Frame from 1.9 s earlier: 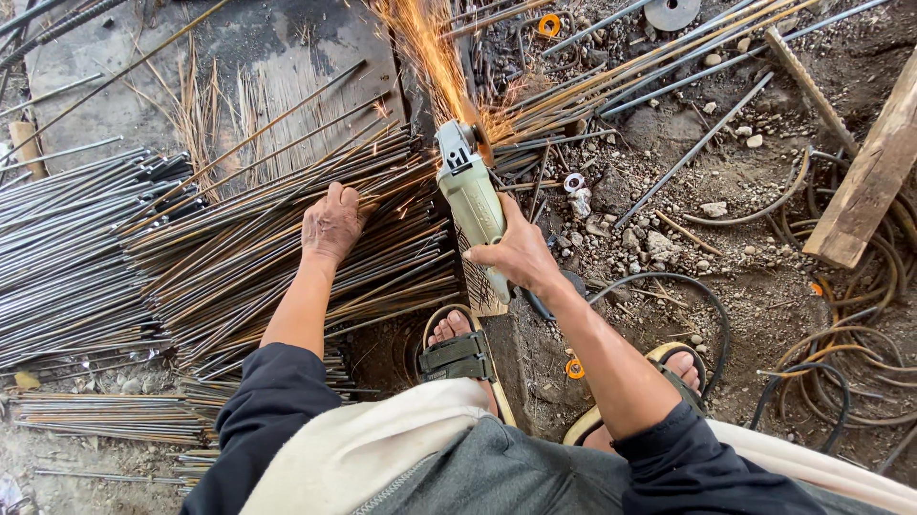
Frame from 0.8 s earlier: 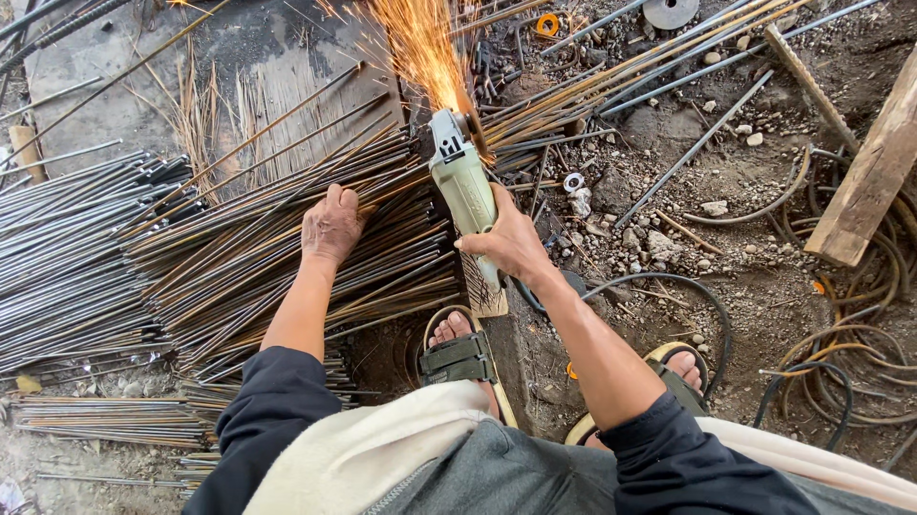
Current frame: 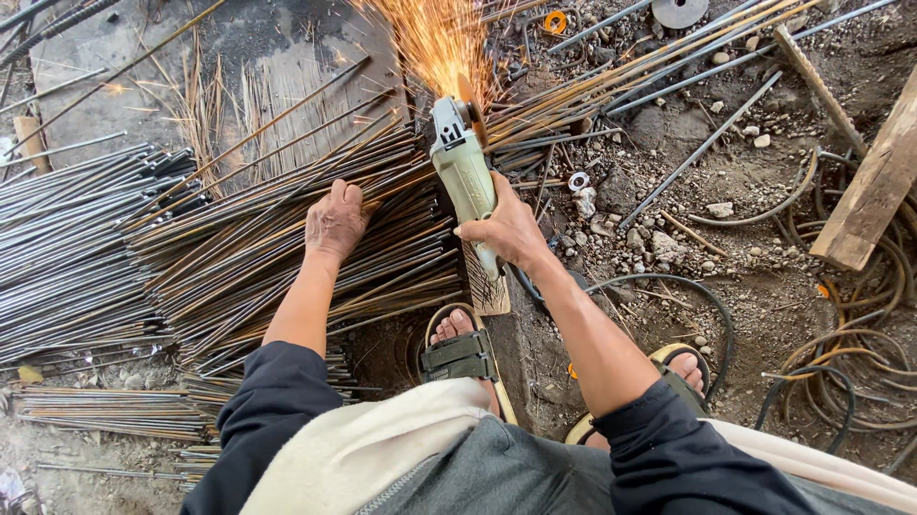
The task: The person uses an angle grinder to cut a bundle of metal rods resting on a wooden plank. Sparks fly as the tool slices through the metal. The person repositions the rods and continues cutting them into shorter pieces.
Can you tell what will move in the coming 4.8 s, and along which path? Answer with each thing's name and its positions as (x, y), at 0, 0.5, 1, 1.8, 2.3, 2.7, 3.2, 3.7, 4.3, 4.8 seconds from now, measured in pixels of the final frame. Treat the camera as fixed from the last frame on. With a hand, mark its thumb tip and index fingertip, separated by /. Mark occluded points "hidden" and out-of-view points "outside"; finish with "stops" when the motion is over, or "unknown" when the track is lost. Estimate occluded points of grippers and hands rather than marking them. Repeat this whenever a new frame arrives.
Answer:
pale green angle grinder: (464, 169) (467, 177) (465, 176) (467, 181) (467, 179) (464, 178) (470, 186) (464, 174) (469, 186) (465, 178)
right hand: (458, 230)/(486, 174) (458, 240)/(487, 180) (457, 237)/(485, 180) (461, 243)/(489, 185) (462, 242)/(490, 184) (459, 239)/(489, 179) (463, 249)/(489, 190) (456, 236)/(485, 178) (464, 246)/(492, 189) (457, 240)/(486, 180)

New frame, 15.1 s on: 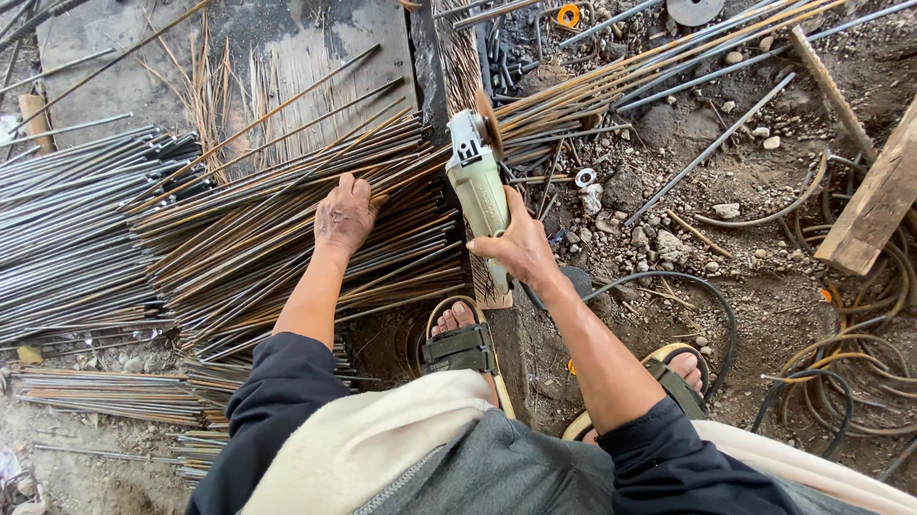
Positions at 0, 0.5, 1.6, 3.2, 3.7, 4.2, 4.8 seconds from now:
pale green angle grinder: (477, 182) (521, 161) (576, 137) (764, 143) (756, 149) (760, 156) (763, 159)
bundle of long rusty metal rods: (533, 114) (598, 79) (598, 79) (695, 50) (697, 56) (699, 69) (518, 148)
left hand: (389, 198)/(359, 198) (332, 220)/(309, 221) (536, 264)/(527, 237) (585, 117)/(578, 108) (594, 104)/(587, 109) (581, 97)/(601, 98) (280, 251)/(259, 265)
right hand: (469, 247)/(502, 189) (496, 224)/(534, 164) (527, 185)/(579, 140) (713, 203)/(790, 165) (708, 206)/(787, 166) (714, 209)/(792, 172) (709, 201)/(797, 177)

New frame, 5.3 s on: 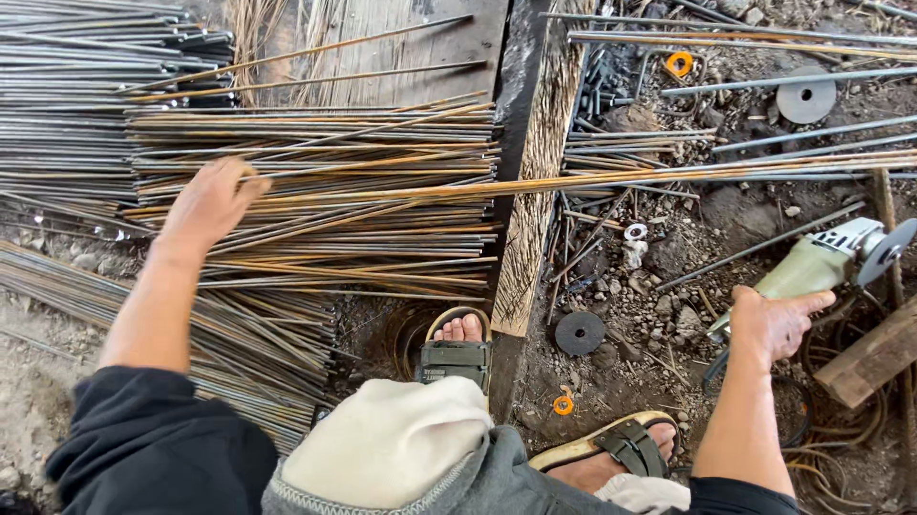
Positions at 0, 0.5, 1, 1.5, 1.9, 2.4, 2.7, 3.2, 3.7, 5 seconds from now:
pale green angle grinder: (814, 266) (814, 266) (809, 267) (790, 275) (789, 273) (787, 275) (806, 284) (810, 268) stops
bundle of long rusty metal rods: (530, 185) (530, 185) (530, 185) (499, 179) (476, 178) (476, 178) (509, 180) (543, 179) (526, 174) (539, 168)
left hand: (275, 187)/(254, 176) (316, 146)/(320, 142) (360, 137)/(357, 145) (399, 191)/(406, 189) (347, 188)/(363, 186) (361, 193)/(351, 194) (384, 198)/(369, 188) (377, 204)/(351, 201) (371, 197)/(345, 193) (410, 193)/(382, 186)

